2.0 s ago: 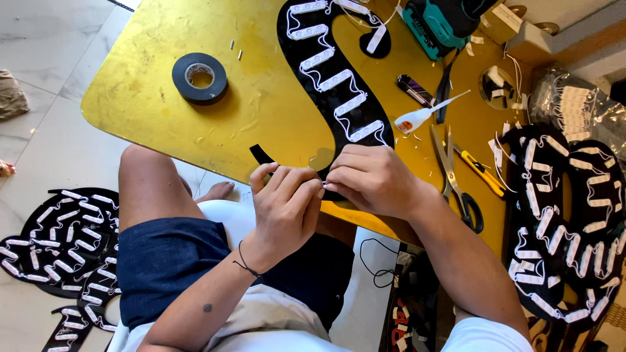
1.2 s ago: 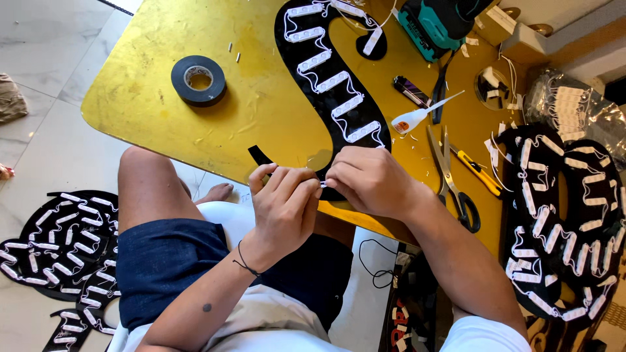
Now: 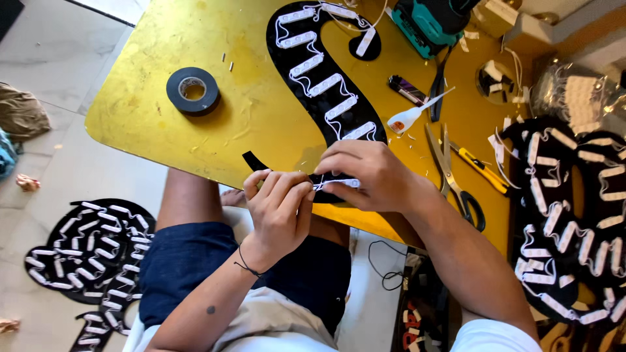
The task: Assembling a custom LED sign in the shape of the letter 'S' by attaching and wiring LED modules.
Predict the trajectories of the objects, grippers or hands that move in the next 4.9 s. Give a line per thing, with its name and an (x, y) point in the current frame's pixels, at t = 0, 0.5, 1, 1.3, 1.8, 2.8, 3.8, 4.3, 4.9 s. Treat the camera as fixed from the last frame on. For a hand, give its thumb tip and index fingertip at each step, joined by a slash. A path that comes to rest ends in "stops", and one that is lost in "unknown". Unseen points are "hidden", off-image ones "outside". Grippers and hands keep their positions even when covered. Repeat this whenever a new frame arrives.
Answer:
left hand: (312, 188)/(312, 190) (315, 192)/(315, 193) (316, 202)/(318, 201) (320, 213)/(321, 207) (312, 184)/(308, 177) (316, 182)/(313, 185) (310, 180)/(310, 182) stops
right hand: (321, 181)/(318, 173) (323, 174)/(332, 177) (322, 184)/(330, 183) (314, 174)/(321, 177) (314, 169)/(313, 172) (320, 171)/(308, 167) (321, 171)/(316, 175) (317, 173)/(315, 175) (319, 172)/(320, 178)

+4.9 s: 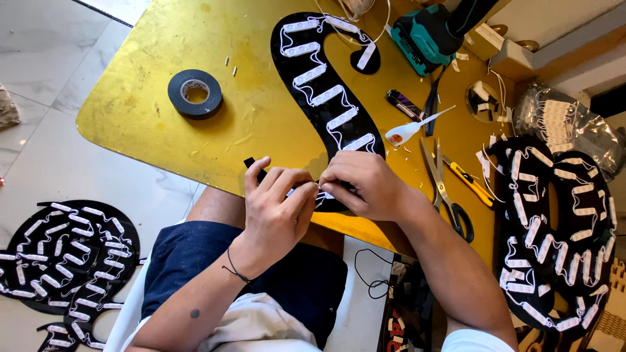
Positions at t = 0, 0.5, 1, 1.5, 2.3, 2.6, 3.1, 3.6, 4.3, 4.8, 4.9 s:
right hand: (323, 181)/(323, 187) (327, 179)/(314, 182) (319, 187)/(319, 189) (337, 173)/(326, 177) (325, 184)/(334, 192) (336, 177)/(325, 177) (322, 188)/(323, 187) (325, 175)/(335, 192) (325, 186)/(326, 189) (329, 185)/(317, 182) (325, 185)/(321, 187)

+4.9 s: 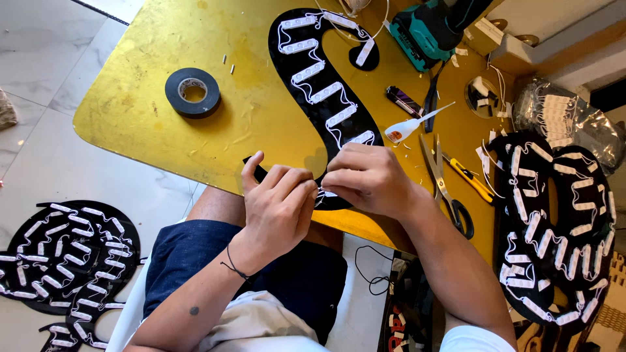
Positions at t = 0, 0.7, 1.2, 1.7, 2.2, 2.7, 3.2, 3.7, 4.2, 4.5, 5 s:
left hand: (314, 186)/(315, 190) (314, 186)/(315, 190) (314, 188)/(314, 190) (316, 187)/(316, 191) (314, 186)/(315, 188) (316, 187)/(314, 190) (318, 187)/(315, 189) (317, 187)/(316, 190) (317, 190)/(319, 186) (290, 219)/(293, 189) (251, 247)/(255, 234)
right hand: (324, 183)/(320, 184) (324, 181)/(318, 182) (325, 172)/(322, 175) (324, 184)/(330, 189) (330, 186)/(321, 183) (324, 180)/(329, 181) (330, 181)/(320, 176) (325, 180)/(328, 179) (355, 154)/(347, 163) (378, 158)/(372, 174) (619, 227)/(595, 211)

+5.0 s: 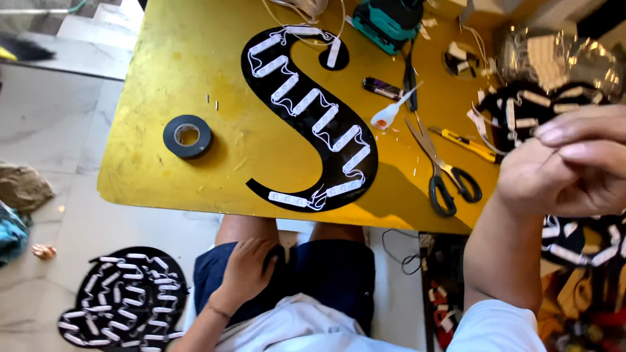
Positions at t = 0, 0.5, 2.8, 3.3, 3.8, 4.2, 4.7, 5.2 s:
bundle of clear-coated wire: (305, 9) (305, 9) outside outside outside outside outside (238, 343)
left hand: (274, 257)/(276, 244) (280, 248)/(282, 242) outside unknown
right hand: (574, 165)/(562, 153) (320, 264)/(324, 253) unknown

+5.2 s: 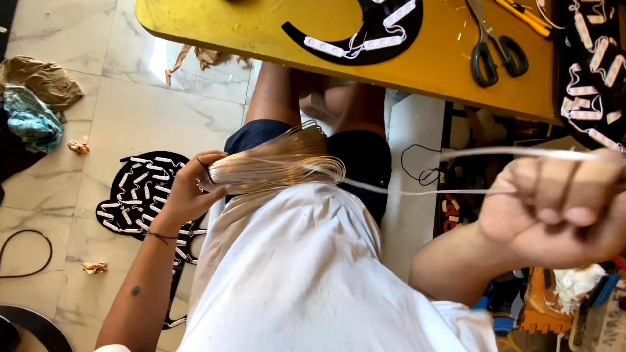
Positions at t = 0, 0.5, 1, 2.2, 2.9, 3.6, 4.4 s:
bundle of clear-coated wire: (274, 164) (288, 160) stops
black-handled scissors: (486, 32) (486, 32) (486, 32) (486, 32) (491, 37) (447, 185) (270, 210)
left hand: (229, 187)/(226, 158) (298, 173)/(308, 142) (216, 145)/(226, 147) (216, 145)/(224, 145) (243, 150)/(243, 160) (246, 136)/(233, 135) (183, 211)/(187, 217)
right hand: (624, 195)/(585, 218) outside outside (485, 119)/(472, 130) (485, 62)/(512, 39) (431, 222)/(423, 184) (281, 247)/(259, 202)

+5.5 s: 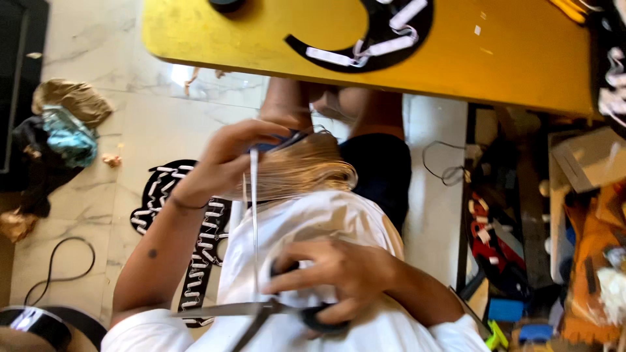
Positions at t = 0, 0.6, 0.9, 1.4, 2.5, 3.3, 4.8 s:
bundle of clear-coated wire: (298, 169) (298, 169) (298, 169) (298, 169) (298, 169) (298, 169) outside
black-handled scissors: (269, 308) (367, 227) (360, 227) (354, 219) (345, 212) (503, 59) hidden
left hand: (267, 149)/(288, 135) (217, 145)/(204, 95) (301, 187)/(296, 131) (341, 226)/(352, 191) (339, 211)/(356, 202) (140, 203)/(154, 189) unknown
right hand: (304, 319)/(264, 288) (393, 258)/(350, 237) (386, 266)/(346, 227) (372, 268)/(344, 219) (358, 261)/(334, 215) (500, 85)/(525, 62) outside

